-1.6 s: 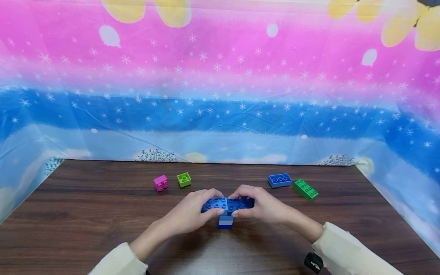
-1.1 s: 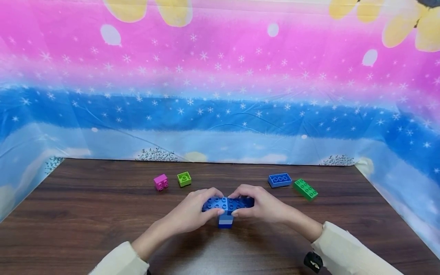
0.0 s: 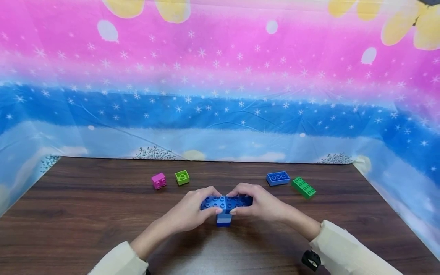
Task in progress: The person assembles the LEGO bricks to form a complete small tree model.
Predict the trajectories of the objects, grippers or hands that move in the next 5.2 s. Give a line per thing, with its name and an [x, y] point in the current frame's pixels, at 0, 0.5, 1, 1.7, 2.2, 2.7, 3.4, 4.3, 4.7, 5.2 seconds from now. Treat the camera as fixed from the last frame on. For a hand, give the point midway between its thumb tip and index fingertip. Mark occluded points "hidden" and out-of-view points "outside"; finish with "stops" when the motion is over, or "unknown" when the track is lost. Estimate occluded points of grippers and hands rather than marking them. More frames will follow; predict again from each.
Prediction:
green 2x4 brick: [304, 187] [304, 187] [304, 187] [304, 187] [304, 187] [303, 188] [302, 189] [300, 192] [296, 192] [282, 188]
right hand: [224, 202] [225, 201] [229, 201] [254, 196] [281, 181] [291, 180] [292, 184] [289, 187] [284, 186] [271, 184]

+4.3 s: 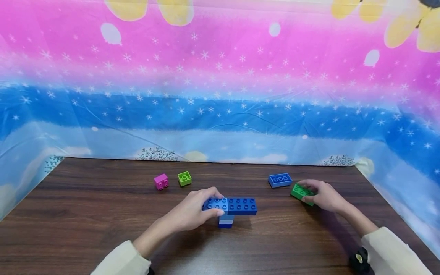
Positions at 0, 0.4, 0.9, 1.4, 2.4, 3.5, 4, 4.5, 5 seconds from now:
green 2x4 brick: [302, 194] [298, 194] [284, 190] [267, 188] [238, 198] stops
right hand: [291, 188] [286, 187] [273, 186] [256, 186] [229, 196] [227, 197] [226, 198] [226, 198] [230, 197]

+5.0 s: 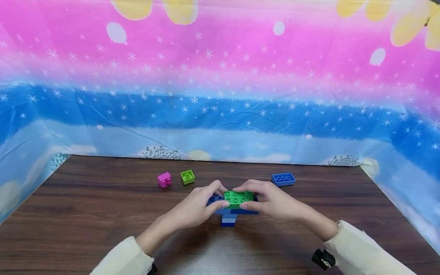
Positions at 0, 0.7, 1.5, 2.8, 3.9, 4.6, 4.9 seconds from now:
left hand: [223, 196] [224, 196] [224, 196] [218, 188] [168, 174] [167, 182] [166, 183]
right hand: [233, 196] [243, 194] stops

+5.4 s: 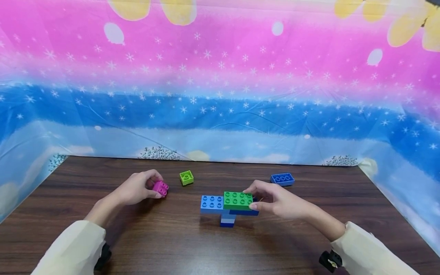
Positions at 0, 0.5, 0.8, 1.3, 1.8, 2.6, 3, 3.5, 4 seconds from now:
pink 2x2 brick: [160, 189] [170, 185] [185, 186] [210, 193] [217, 196] stops
left hand: [162, 186] [170, 182] [182, 184] [205, 189] [213, 192] [214, 195] stops

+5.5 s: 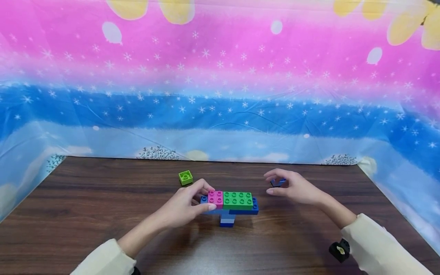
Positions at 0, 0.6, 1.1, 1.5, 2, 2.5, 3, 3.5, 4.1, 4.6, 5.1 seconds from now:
light blue 2x4 brick: [279, 182] [280, 179] [279, 180] [280, 181] [277, 183] [275, 188] [279, 191] [278, 191] [278, 193] [276, 186] [262, 178]
right hand: [259, 182] [265, 177] [267, 178] [270, 178] [266, 179] [269, 182] [275, 184] [272, 184] [277, 187] [277, 182] [266, 175]

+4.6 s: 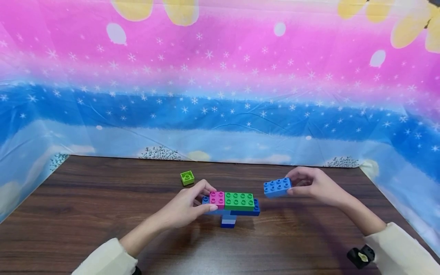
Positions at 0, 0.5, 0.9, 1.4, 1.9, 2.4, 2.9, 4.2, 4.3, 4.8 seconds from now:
light blue 2x4 brick: [278, 187] [264, 180] [245, 185] [233, 190] [233, 193] stops
left hand: [213, 197] [213, 197] [213, 197] [213, 197] [213, 196] [218, 188] [219, 189] stops
right hand: [279, 183] [268, 176] [251, 181] [240, 185] [240, 191] stops

